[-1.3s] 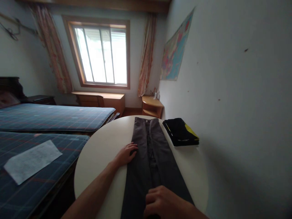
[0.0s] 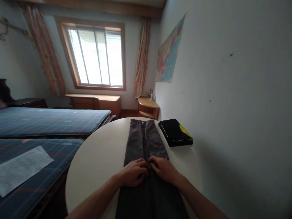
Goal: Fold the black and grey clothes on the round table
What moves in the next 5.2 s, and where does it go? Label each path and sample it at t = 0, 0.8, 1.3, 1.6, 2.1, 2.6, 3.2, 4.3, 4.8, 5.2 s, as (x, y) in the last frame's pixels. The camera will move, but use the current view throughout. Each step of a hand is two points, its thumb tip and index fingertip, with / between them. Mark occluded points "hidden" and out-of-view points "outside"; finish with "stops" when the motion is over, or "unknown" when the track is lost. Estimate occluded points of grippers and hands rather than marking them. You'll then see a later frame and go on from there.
dark grey trousers: (147, 165) (145, 159) (144, 159) (144, 159) (146, 160) (145, 156) (141, 152) (142, 158) stops
left hand: (143, 176)/(149, 178) (144, 177)/(150, 177) (144, 185)/(157, 178) (147, 186)/(155, 186) (137, 155)/(140, 148) (132, 142)/(133, 137) (130, 137)/(131, 133) (135, 170)/(140, 161) (139, 187)/(145, 174) (138, 212)/(144, 192)
right hand: (153, 164)/(149, 163) (143, 142)/(142, 140) (147, 142)/(145, 140) (146, 140)/(144, 138) (154, 144)/(153, 139) (156, 140)/(156, 136) (146, 137)/(146, 132) (152, 207)/(148, 189) (151, 201)/(147, 197) unknown

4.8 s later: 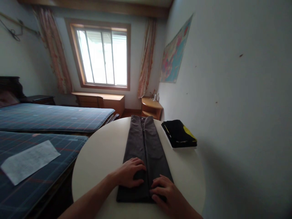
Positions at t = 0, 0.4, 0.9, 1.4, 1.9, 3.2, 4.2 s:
dark grey trousers: (145, 157) (146, 157) (146, 156) (145, 157) (144, 157) (143, 141) (141, 168)
left hand: (141, 185)/(148, 173) (141, 209)/(146, 190) (133, 189)/(140, 188) (114, 188)/(129, 184) (122, 168)/(127, 166) (134, 160)/(136, 155) (133, 165)/(136, 159)

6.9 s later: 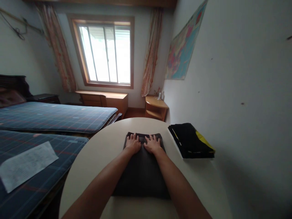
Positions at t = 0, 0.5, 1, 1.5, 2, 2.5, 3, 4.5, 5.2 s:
dark grey trousers: (143, 164) (144, 165) (143, 165) (142, 164) (142, 164) (144, 165) (144, 164) (144, 181) (145, 169)
left hand: (141, 143)/(138, 136) (137, 140)/(137, 137) (139, 143)/(140, 141) (152, 164)/(150, 152) (157, 199)/(161, 172) (159, 197)/(160, 171) (128, 151)/(130, 148) (125, 151)/(126, 147) (129, 135)/(128, 134)
right hand: (144, 144)/(146, 137) (151, 141)/(155, 137) (151, 142)/(152, 138) (151, 142)/(153, 138) (151, 142)/(152, 138) (155, 149)/(155, 143) (143, 204)/(142, 187) (160, 150)/(163, 146) (161, 137)/(163, 135)

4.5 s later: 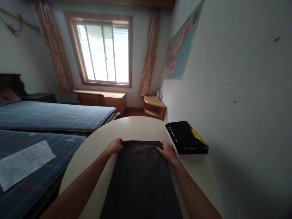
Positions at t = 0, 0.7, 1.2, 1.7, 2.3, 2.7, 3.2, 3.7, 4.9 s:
dark grey trousers: (141, 176) (142, 165) (142, 169) (141, 179) (140, 181) (141, 178) (140, 177) (141, 177) (140, 180)
left hand: (122, 148)/(123, 144) (126, 132)/(126, 132) (119, 139)/(123, 135) (109, 162)/(114, 159) (108, 186)/(112, 177) (116, 159)/(120, 153) (116, 159)/(121, 153) (115, 158)/(120, 156) (136, 171)/(138, 156)
right hand: (157, 147)/(160, 143) (158, 134)/(160, 133) (167, 145)/(167, 141) (175, 179)/(175, 170) (177, 203)/(168, 183) (169, 169)/(164, 154) (163, 163)/(159, 155) (167, 162)/(159, 156) (139, 184)/(142, 159)

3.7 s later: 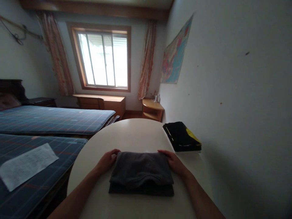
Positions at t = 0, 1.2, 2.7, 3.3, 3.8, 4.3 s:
dark grey trousers: (141, 172) (140, 175) (156, 162) (172, 128) (182, 132) (184, 132)
left hand: (117, 156)/(121, 154) (137, 166)/(138, 154) (126, 157)/(126, 152) (126, 161)/(126, 154) (126, 160)/(126, 153) (127, 161)/(130, 153)
right hand: (164, 157)/(157, 153) (140, 177)/(142, 156) (153, 145)/(155, 142) (171, 114)/(175, 112) (181, 123)/(186, 122) (172, 129)/(174, 127)

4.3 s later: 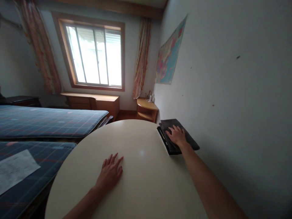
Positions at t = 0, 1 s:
left hand: (119, 167)/(122, 158) (138, 165)/(138, 153)

